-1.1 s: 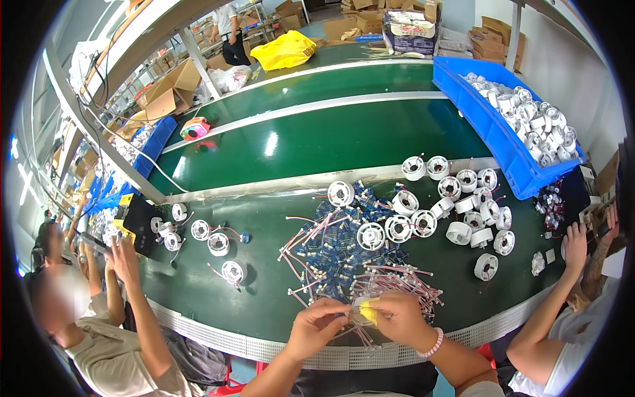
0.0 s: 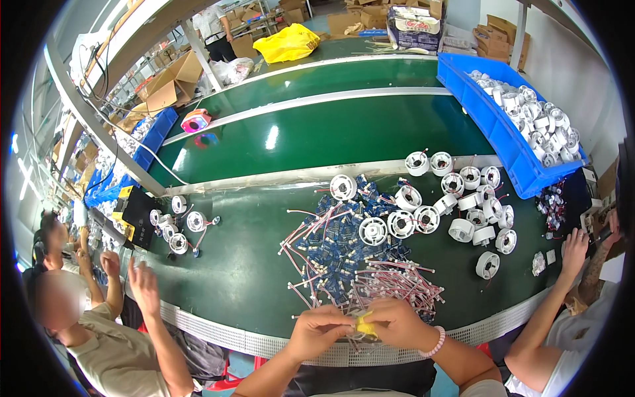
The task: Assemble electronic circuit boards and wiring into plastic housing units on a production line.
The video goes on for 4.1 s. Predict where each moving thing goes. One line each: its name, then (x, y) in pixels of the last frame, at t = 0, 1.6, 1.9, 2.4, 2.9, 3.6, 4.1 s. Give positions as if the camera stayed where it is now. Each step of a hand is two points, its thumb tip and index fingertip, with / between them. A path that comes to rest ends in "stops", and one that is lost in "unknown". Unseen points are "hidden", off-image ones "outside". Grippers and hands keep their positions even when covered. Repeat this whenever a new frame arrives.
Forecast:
small blue circuit board: (353, 325) (349, 313) (354, 318) (352, 320) (348, 307) (352, 323) (339, 325)
left hand: (349, 326)/(354, 318) (356, 324)/(360, 309) (355, 326)/(359, 312) (356, 330)/(358, 321) (354, 319)/(354, 303) (353, 332)/(354, 323) (328, 334)/(328, 329)
right hand: (367, 327)/(362, 324) (375, 329)/(372, 318) (378, 327)/(380, 319) (369, 330)/(365, 319) (370, 319)/(368, 312) (373, 331)/(369, 326) (358, 324)/(356, 312)

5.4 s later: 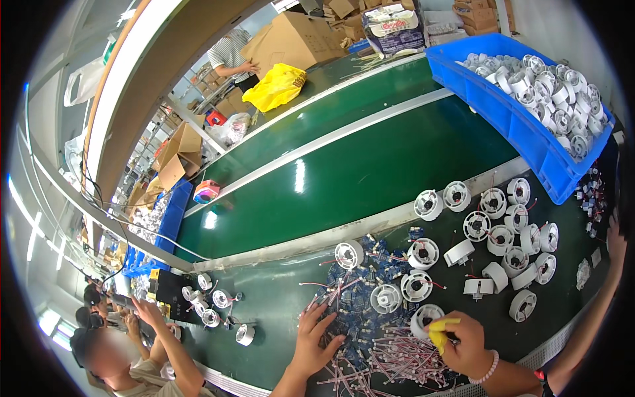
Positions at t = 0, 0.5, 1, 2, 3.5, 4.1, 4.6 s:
left hand: (344, 338)/(335, 315) (342, 339)/(334, 317) (341, 339)/(333, 317) (340, 339)/(332, 318) (341, 340)/(334, 318) outside outside
right hand: (436, 330)/(435, 326) (431, 339)/(426, 331) (428, 339)/(427, 331) (434, 334)/(430, 327) (433, 336)/(434, 324) outside/(471, 391) outside/(475, 392)

